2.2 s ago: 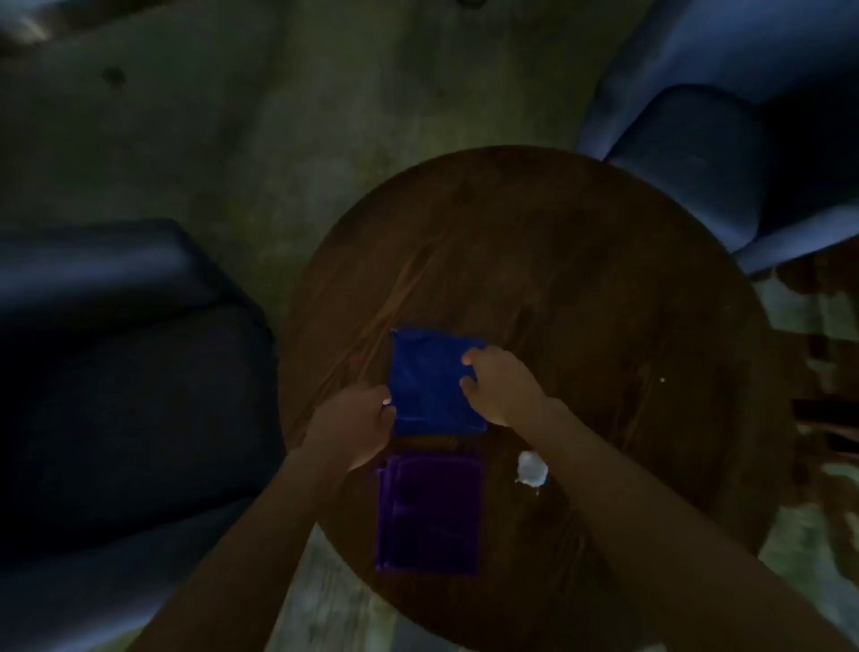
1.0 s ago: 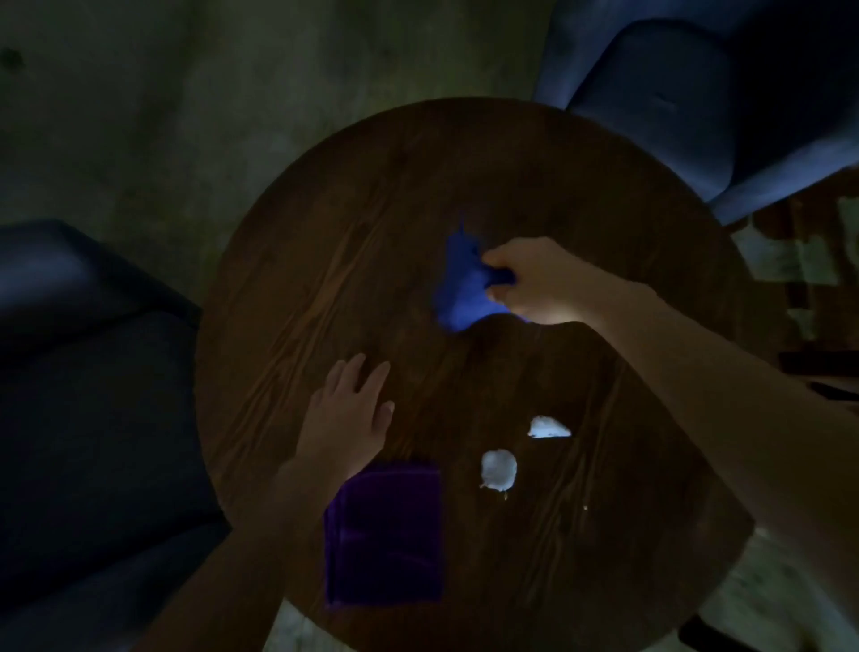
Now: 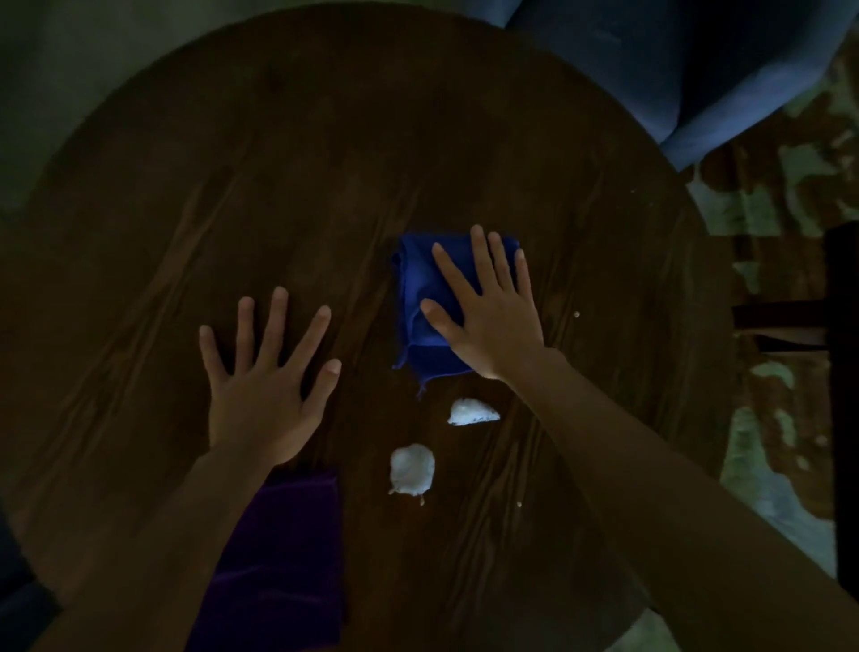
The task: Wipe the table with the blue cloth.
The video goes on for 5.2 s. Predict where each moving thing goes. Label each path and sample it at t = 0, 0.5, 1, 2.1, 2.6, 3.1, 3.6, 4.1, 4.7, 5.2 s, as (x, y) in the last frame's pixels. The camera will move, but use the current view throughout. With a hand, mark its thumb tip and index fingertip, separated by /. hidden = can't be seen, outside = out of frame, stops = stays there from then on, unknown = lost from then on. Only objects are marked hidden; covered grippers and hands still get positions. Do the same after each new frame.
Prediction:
blue cloth: (456, 304) (539, 341) (424, 454) (485, 461) (608, 492) (473, 566) (496, 344) (440, 490) (415, 497) (497, 499)
left hand: (333, 363)/(317, 306) (332, 363)/(317, 306) (330, 362)/(317, 307) (333, 361)/(318, 306) (332, 361)/(317, 306) (330, 361)/(316, 306) (317, 356)/(313, 307) stops
right hand: (429, 302)/(444, 248) (512, 334)/(525, 288) (407, 470)/(395, 415) (463, 489)/(453, 421) (577, 494)/(592, 440) (412, 585)/(445, 512) (449, 334)/(492, 292) (414, 547)/(394, 480) (390, 560)/(361, 491) (441, 537)/(446, 462)

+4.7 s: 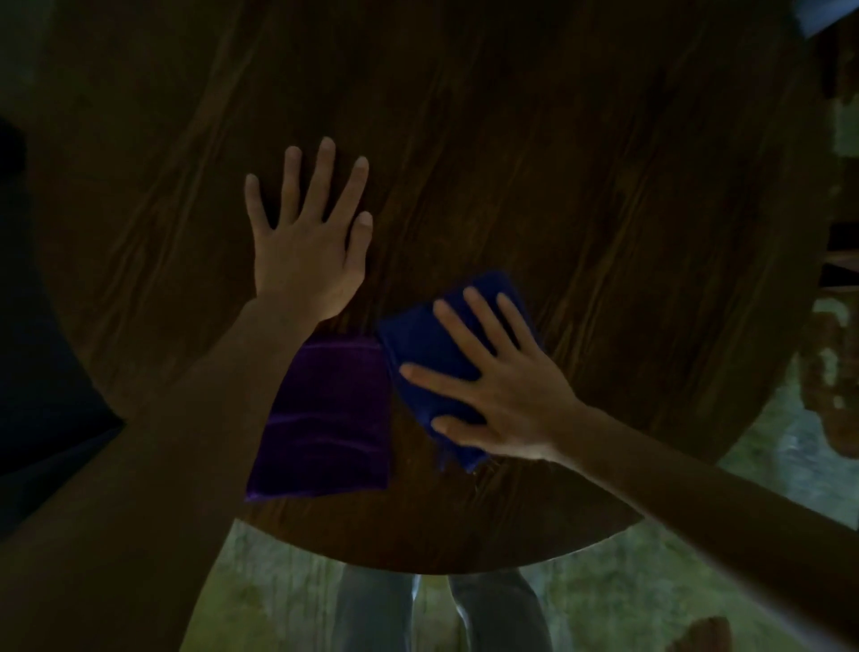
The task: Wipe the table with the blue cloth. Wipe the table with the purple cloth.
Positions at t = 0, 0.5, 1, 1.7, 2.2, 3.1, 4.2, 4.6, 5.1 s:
blue cloth: (463, 366) (547, 372) (591, 267) (496, 284) (580, 252) (518, 435) (286, 225) (283, 228) (290, 235)
left hand: (363, 214)/(355, 160) (368, 213)/(357, 158) (370, 211)/(359, 154) (368, 210)/(355, 156) (367, 211)/(355, 155) (355, 239)/(341, 182) (179, 262)/(159, 211) stops
right hand: (437, 419)/(411, 354) (488, 404)/(497, 334) (541, 272)/(569, 216) (459, 316)/(452, 247) (518, 256)/(550, 195) (512, 408)/(504, 361) (300, 318)/(283, 282) (249, 252)/(251, 192) (291, 356)/(304, 331)

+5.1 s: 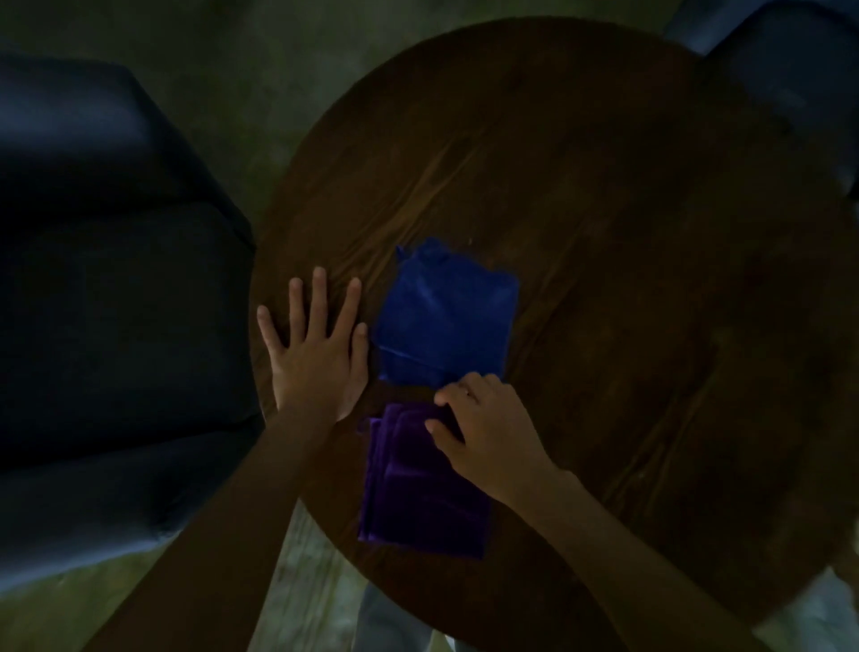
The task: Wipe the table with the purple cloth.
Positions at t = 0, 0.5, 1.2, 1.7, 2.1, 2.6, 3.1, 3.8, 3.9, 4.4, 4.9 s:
purple cloth: (428, 480) (454, 478) (635, 411) (609, 450) (650, 392) (724, 428) (698, 536) (734, 433) (696, 367) (658, 339) (714, 436)
left hand: (360, 324)/(348, 280) (367, 375)/(352, 329) (521, 467)/(500, 410) (503, 471)/(490, 417) (503, 477)/(491, 421) (503, 471)/(491, 416) (506, 473)/(494, 418) (505, 474)/(492, 418) (497, 470)/(487, 417) (459, 458)/(445, 407) (460, 458)/(444, 408)
right hand: (430, 421)/(439, 401) (476, 463)/(470, 430) (638, 467)/(643, 439) (580, 461)/(596, 400) (611, 386)/(646, 339) (694, 410)/(726, 373) (672, 541)/(676, 477) (699, 424)/(724, 377) (653, 355)/(688, 313) (637, 348)/(640, 293) (689, 443)/(694, 385)

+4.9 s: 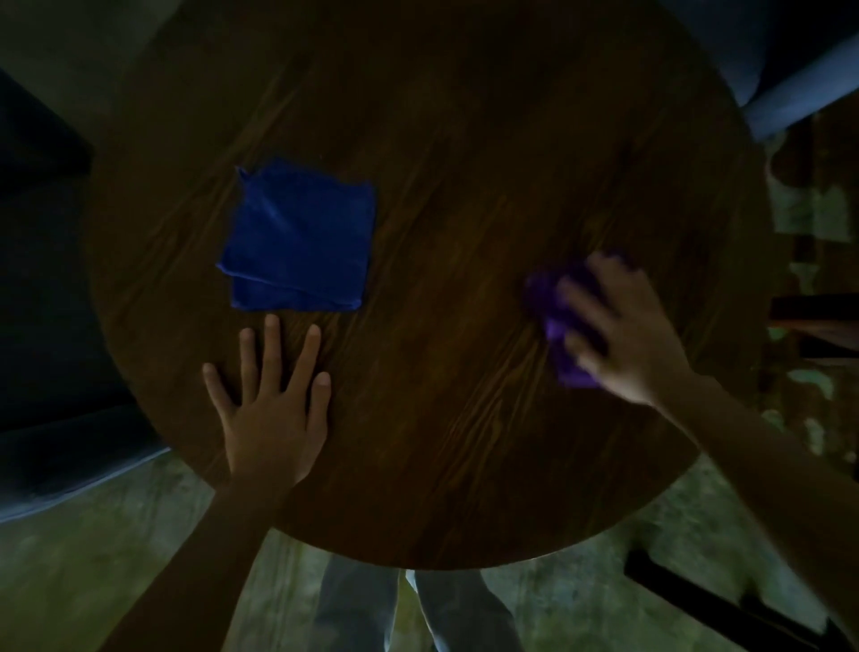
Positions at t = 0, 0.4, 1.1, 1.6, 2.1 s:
purple cloth: (588, 324) (413, 435) (456, 425) (459, 430) (320, 340)
left hand: (322, 375)/(309, 330) (320, 378)/(306, 331) (320, 377)/(306, 330) (319, 395)/(303, 345) (217, 393)/(212, 340)
right hand: (563, 334)/(559, 274) (402, 478)/(374, 424) (412, 448)/(435, 383) (463, 387)/(464, 349) (345, 343)/(339, 296)

